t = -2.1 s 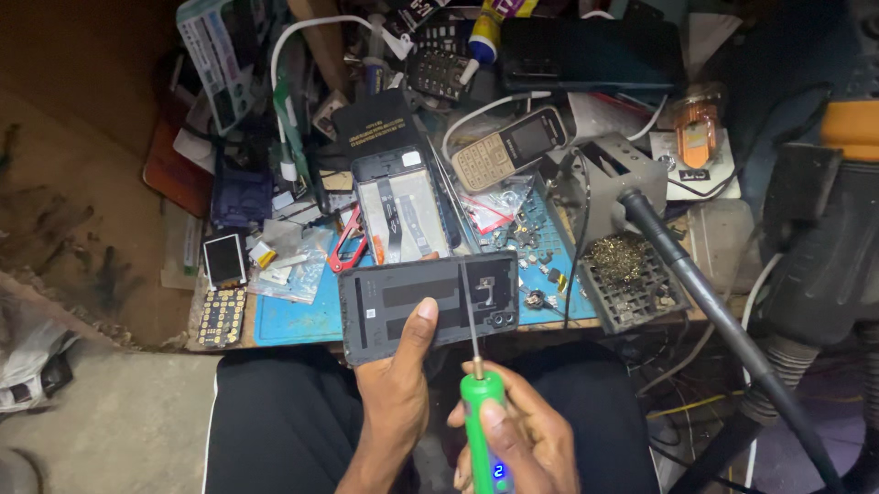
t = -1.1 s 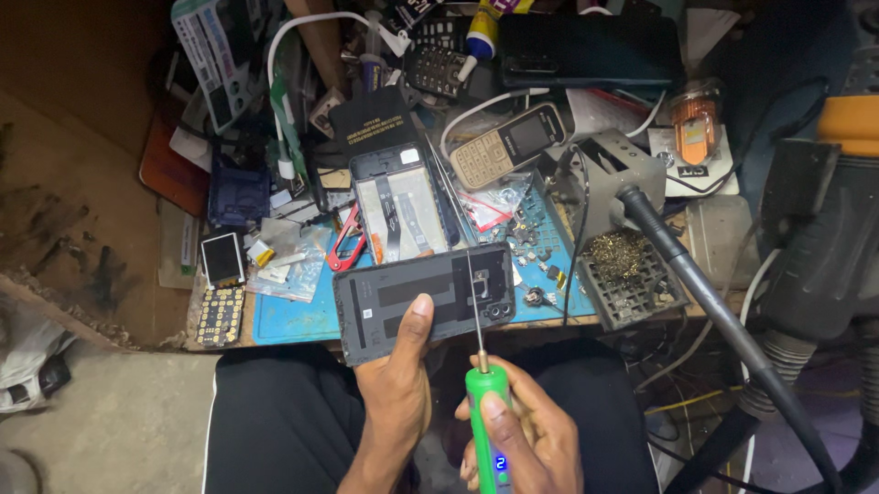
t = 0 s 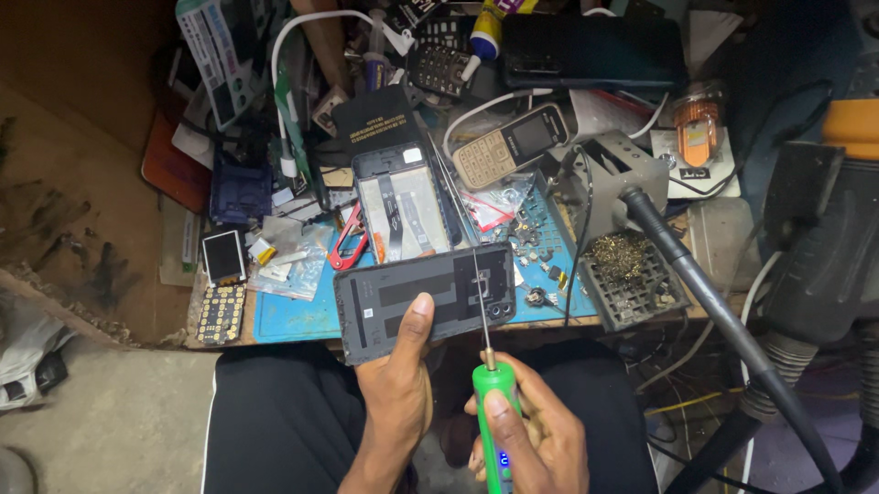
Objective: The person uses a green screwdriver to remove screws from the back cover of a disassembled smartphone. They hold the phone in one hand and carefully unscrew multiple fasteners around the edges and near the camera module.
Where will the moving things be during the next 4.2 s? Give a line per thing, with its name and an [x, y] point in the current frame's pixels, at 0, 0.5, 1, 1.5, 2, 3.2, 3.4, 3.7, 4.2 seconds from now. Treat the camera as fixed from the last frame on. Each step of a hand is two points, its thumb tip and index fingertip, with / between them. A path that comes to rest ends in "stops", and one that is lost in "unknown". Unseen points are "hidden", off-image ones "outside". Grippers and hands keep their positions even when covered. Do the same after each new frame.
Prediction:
green electric screwdriver: [494, 383] [488, 384] [495, 380] [492, 381] [497, 382] [465, 392] [462, 393] [453, 399] [435, 408]
left hand: [423, 305]/[412, 274] [424, 305]/[412, 275] [426, 304]/[419, 271] [378, 312]/[404, 273] [384, 317]/[402, 268] [328, 291]/[397, 266] stops
right hand: [493, 400]/[491, 351] [486, 403]/[489, 352] [491, 399]/[489, 351] [489, 399]/[491, 348] [487, 399]/[498, 351] [460, 413]/[461, 362] [456, 414]/[457, 360] [443, 412]/[451, 363] [426, 428]/[428, 374]

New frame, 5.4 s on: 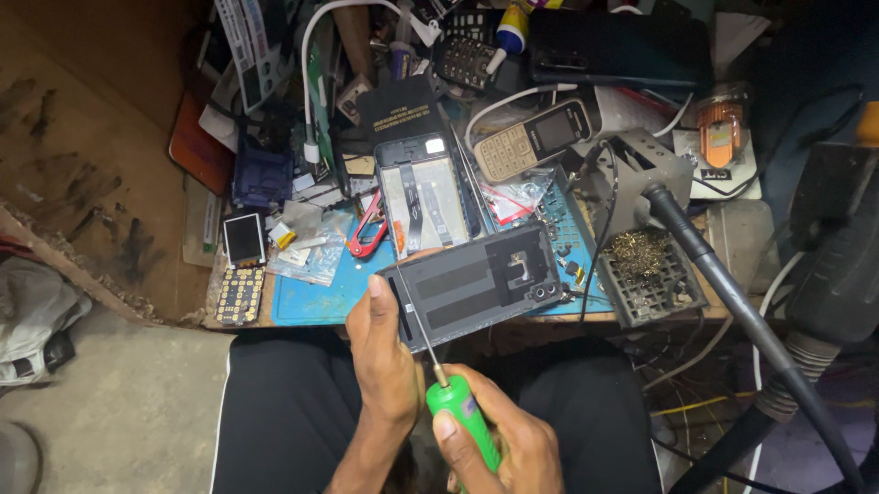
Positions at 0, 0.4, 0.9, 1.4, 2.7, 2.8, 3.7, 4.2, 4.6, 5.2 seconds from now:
dark grey phone back cover: [468, 288] [469, 288] [466, 284] [470, 292] [455, 286] [455, 299] [448, 326] [449, 326] [444, 331] [445, 335]
green electric screwdriver: [450, 399] [448, 399] [449, 397] [447, 401] [563, 378] [565, 382] [484, 395] [481, 398] stops
left hand: [367, 281]/[425, 262] [368, 280]/[425, 264] [361, 282]/[421, 265] [332, 295]/[403, 249] [406, 281]/[387, 236] [399, 281]/[366, 225] [381, 304]/[461, 233] [350, 270]/[468, 242] [365, 266]/[472, 246] [365, 268]/[471, 248]
right hand: [444, 419]/[447, 366] [441, 419]/[444, 366] [441, 416]/[445, 364] [440, 421]/[443, 366] [558, 402]/[569, 345] [554, 403]/[571, 340] [480, 416]/[478, 361] [475, 415]/[473, 362] [474, 422]/[473, 369] [472, 418]/[478, 364]

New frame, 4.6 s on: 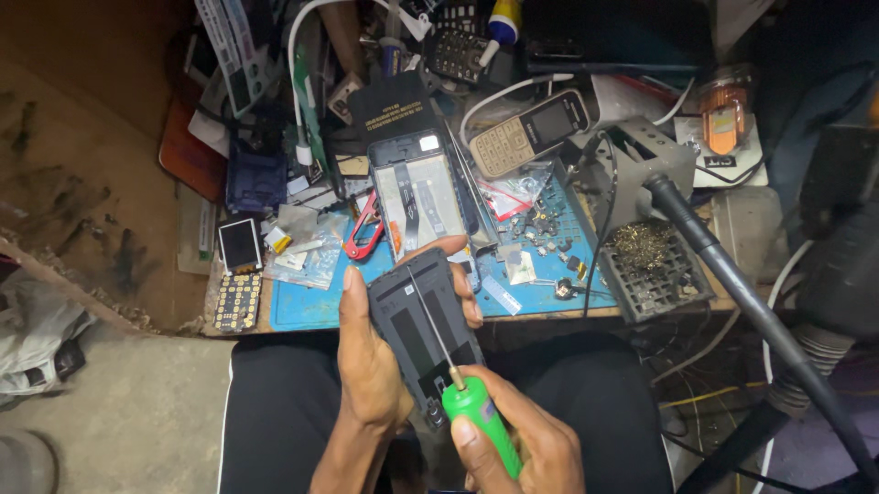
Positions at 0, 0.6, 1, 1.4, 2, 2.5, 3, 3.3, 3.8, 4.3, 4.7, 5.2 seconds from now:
left hand: [343, 269]/[456, 244] [344, 271]/[455, 246] [344, 274]/[455, 245] [344, 275]/[454, 245] [343, 277]/[454, 245] [344, 277]/[456, 244] [339, 277]/[455, 246] [336, 280]/[454, 246] [337, 279]/[451, 245] [336, 280]/[453, 245] [332, 281]/[452, 243] [319, 288]/[450, 243]

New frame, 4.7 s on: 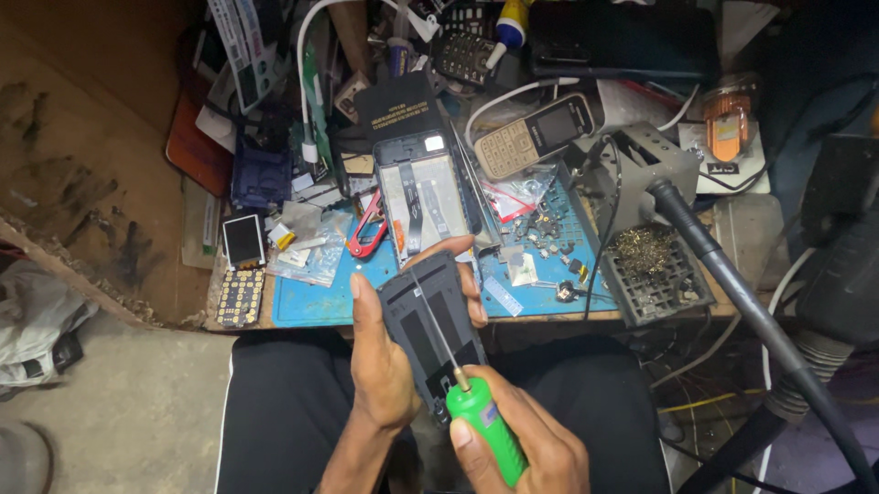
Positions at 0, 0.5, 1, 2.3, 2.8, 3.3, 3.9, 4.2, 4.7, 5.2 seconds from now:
green electric screwdriver: [470, 401] [464, 404] [451, 411] [454, 416] [452, 418] [448, 422] [444, 422] stops
left hand: [343, 277]/[460, 244] [330, 284]/[459, 243] [327, 285]/[460, 241] [327, 280]/[458, 238] [330, 279]/[458, 238] [332, 278]/[460, 238] [333, 280]/[458, 237] [333, 280]/[458, 235] [338, 279]/[457, 234] [346, 278]/[455, 236]
right hand: [462, 419]/[476, 371] [455, 422]/[468, 375] [444, 431]/[457, 380] [447, 440]/[458, 388] [448, 440]/[457, 389] [444, 443]/[452, 393] [441, 444]/[450, 393] [439, 444]/[447, 395] [437, 443]/[443, 397] [438, 445]/[438, 395]

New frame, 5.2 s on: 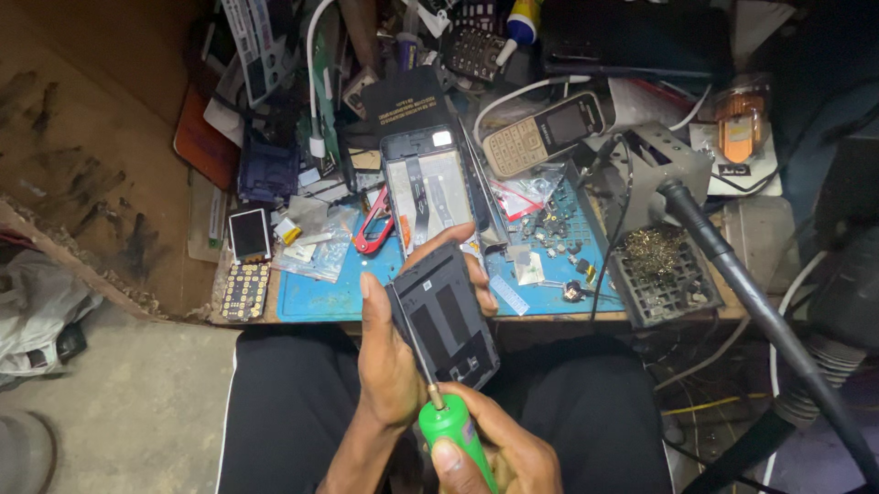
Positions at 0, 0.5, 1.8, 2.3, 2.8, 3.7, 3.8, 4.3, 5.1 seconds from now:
dark grey phone back cover: [444, 322] [444, 322] [444, 321] [480, 304] [432, 285] [411, 263] [410, 264] [411, 261] [407, 256]
green electric screwdriver: [445, 417] [446, 415] [444, 421] [497, 396] [475, 403] [428, 435] stops
left hand: [354, 275]/[464, 234] [357, 277]/[467, 238] [349, 269]/[462, 229] [385, 281]/[427, 246] [308, 252]/[375, 232] [273, 249]/[340, 246] [273, 249]/[339, 246] [273, 254]/[342, 242] [262, 257]/[333, 239]
right hand: [444, 444]/[444, 394] [447, 441]/[443, 388] [445, 445]/[447, 395] [488, 420]/[489, 362] [472, 432]/[476, 371] [432, 454]/[423, 410] stops

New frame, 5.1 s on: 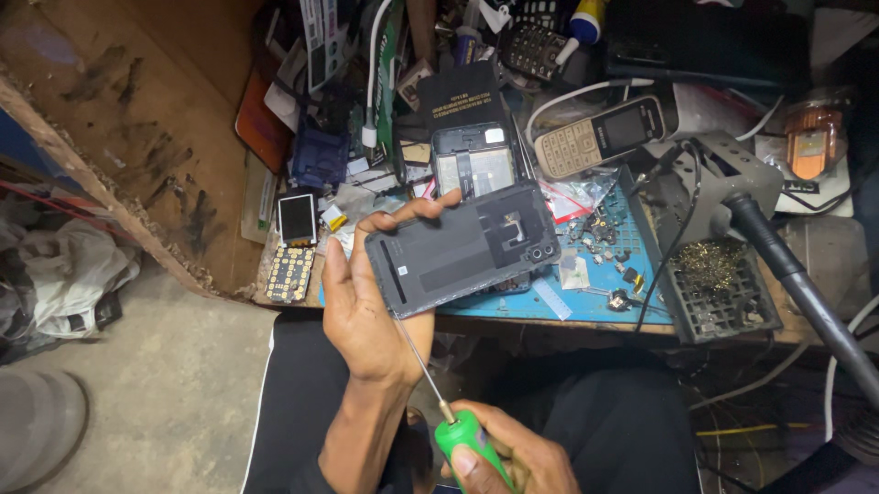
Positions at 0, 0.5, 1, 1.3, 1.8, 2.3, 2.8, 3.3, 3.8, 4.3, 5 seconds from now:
dark grey phone back cover: [463, 250] [463, 250] [465, 253] [468, 255] [472, 257] [471, 257] [474, 258] [477, 262] [481, 265] [485, 267] [488, 267]
left hand: [325, 239]/[394, 227] [326, 238]/[395, 227] [326, 240]/[396, 230] [326, 239]/[399, 230] [330, 239]/[403, 230] [329, 238]/[403, 230] [330, 237]/[407, 232] [332, 237]/[408, 236] [336, 239]/[414, 239] [338, 237]/[416, 241] [343, 242]/[422, 243]

